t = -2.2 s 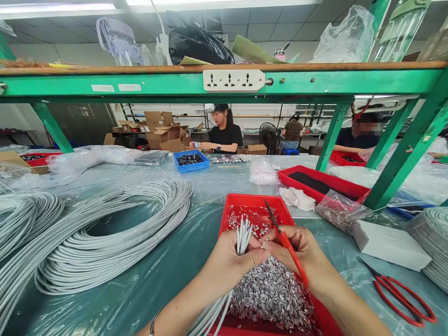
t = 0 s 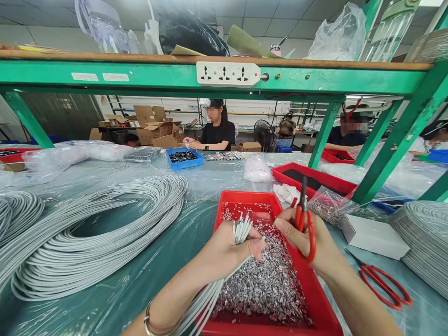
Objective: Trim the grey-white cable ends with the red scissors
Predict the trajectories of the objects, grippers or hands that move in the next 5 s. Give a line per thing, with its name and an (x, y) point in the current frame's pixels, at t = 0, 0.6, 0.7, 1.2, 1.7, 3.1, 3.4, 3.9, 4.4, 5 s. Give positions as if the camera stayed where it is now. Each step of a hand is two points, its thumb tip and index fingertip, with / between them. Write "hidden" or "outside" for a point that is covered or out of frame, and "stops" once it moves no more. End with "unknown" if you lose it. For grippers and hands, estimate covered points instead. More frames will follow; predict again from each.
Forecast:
red-handled scissors: (304, 217) (277, 213) (290, 220) (332, 334) (294, 266) outside outside outside outside outside
bundle of grey-white cables: (240, 237) (236, 232) (240, 241) outside outside outside outside outside outside outside
left hand: (268, 242)/(261, 257) (262, 237)/(253, 244) (258, 235)/(254, 254) outside outside outside outside outside outside outside
right hand: (273, 224)/(281, 235) (271, 232)/(272, 221) (281, 244)/(279, 220) outside/(306, 318) (290, 274)/(287, 261) unknown

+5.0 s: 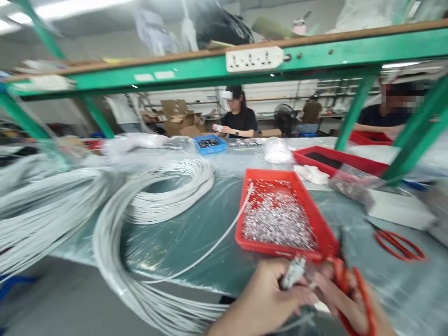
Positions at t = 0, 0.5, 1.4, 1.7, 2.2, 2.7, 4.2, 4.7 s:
red-handled scissors: (347, 283) (350, 280) (331, 268) (342, 271) (334, 271) (347, 281) (327, 284) (318, 296)
bundle of grey-white cables: (291, 276) (289, 272) (288, 278) (283, 273) (284, 272) (282, 269) (262, 253) (266, 261)
left hand: (316, 294)/(307, 297) (318, 292)/(306, 290) (312, 288)/(307, 303) (307, 280)/(302, 287) (307, 281)/(303, 290) (304, 278)/(300, 286) (286, 256)/(279, 261) (290, 265)/(287, 269)
right hand: (312, 279)/(329, 304) (319, 277)/(330, 299) (316, 275)/(325, 298) (315, 276)/(317, 286) (315, 270)/(316, 293) (309, 283)/(310, 285) (321, 287)/(310, 247) (326, 319)/(306, 273)

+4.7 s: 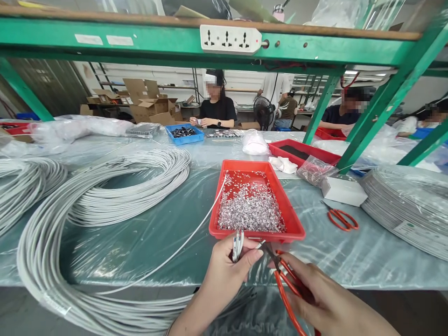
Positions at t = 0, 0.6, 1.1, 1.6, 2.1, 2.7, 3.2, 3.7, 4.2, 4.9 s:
red-handled scissors: (283, 273) (291, 281) (304, 268) (290, 257) (292, 257) (292, 257) (291, 257) (291, 238) (278, 209) (277, 281)
bundle of grey-white cables: (237, 250) (242, 253) (250, 264) (246, 260) (246, 259) (244, 255) (247, 258) (246, 260) (245, 251) (229, 247)
left hand: (259, 251)/(256, 255) (262, 259)/(263, 269) (269, 266)/(268, 283) (264, 265)/(264, 278) (262, 267)/(256, 273) (261, 254)/(258, 266) (256, 251)/(256, 260) (266, 261)/(264, 270) (258, 261)/(254, 257) (248, 255)/(241, 258)
right hand: (288, 293)/(273, 255) (297, 291)/(278, 269) (282, 276)/(279, 269) (270, 263)/(279, 272) (266, 266)/(277, 274) (262, 265)/(268, 257) (262, 261)/(269, 258) (267, 236)/(271, 242) (272, 214)/(273, 208) (275, 296)/(265, 275)

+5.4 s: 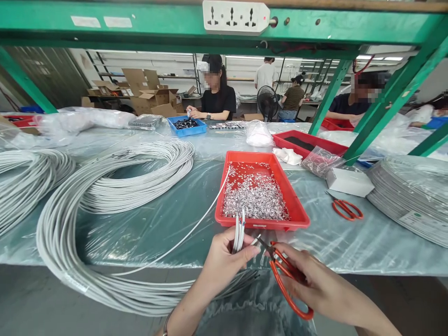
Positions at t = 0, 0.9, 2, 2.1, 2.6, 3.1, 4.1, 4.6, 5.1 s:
red-handled scissors: (281, 266) (281, 238) (282, 234) (278, 234) (281, 233) (289, 243) (288, 237) (290, 239) (291, 240)
left hand: (261, 249)/(251, 249) (265, 257)/(262, 269) (264, 250)/(260, 254) (265, 250)/(257, 253) (264, 250)/(257, 256) (267, 248)/(256, 257) (268, 244)/(262, 253) (264, 241)/(259, 247) (268, 247)/(258, 248)
right hand: (284, 279)/(271, 247) (264, 249)/(272, 260) (265, 236)/(274, 255) (265, 236)/(274, 257) (267, 235)/(277, 258) (263, 259)/(269, 250) (263, 245)/(263, 243) (262, 247)/(264, 246) (263, 244)/(266, 248)

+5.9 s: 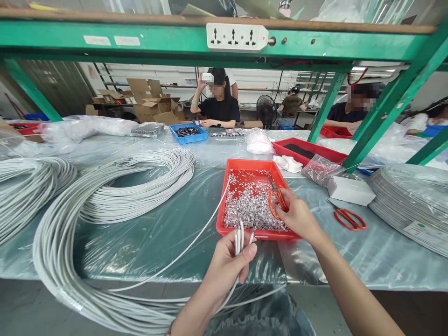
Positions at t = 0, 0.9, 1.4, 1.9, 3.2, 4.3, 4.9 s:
red-handled scissors: (277, 199) (298, 277) (296, 275) (301, 284) (300, 282) (295, 258) (294, 257)
bundle of grey-white cables: (240, 243) (238, 242) (240, 248) (237, 249) (245, 253) stops
left hand: (258, 243)/(253, 245) (262, 247)/(255, 250) (264, 252)/(259, 255) (263, 253)/(263, 257) (263, 262)/(259, 278) (267, 254)/(264, 267) (264, 253)/(261, 270)
right hand: (277, 206)/(273, 194) (306, 298)/(280, 250) (307, 297)/(283, 255) (323, 321)/(285, 263) (304, 290)/(284, 270) (266, 261)/(271, 261) (266, 255)/(269, 255)

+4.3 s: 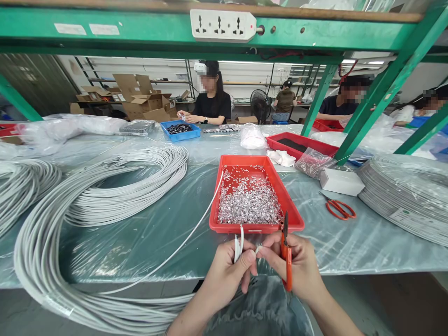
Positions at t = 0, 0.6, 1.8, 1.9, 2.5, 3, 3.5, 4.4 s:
red-handled scissors: (286, 250) (284, 249) (284, 241) (284, 243) (270, 192) (272, 228) (264, 197) (261, 187)
bundle of grey-white cables: (238, 249) (236, 248) (237, 244) (236, 242) (233, 234) (235, 238) (236, 209) (228, 197)
left hand: (257, 248)/(256, 261) (254, 247)/(253, 264) (258, 245)/(258, 251) (257, 244)/(256, 249) (249, 235)/(250, 243) (253, 239)/(250, 249) (251, 208)/(251, 217) (240, 191)/(241, 210)
right hand: (257, 255)/(263, 255) (257, 249)/(261, 249) (256, 244)/(264, 247) (256, 245)/(264, 248) (263, 201)/(263, 202) (249, 240)/(262, 243) (250, 200)/(262, 207) (248, 189)/(253, 202)

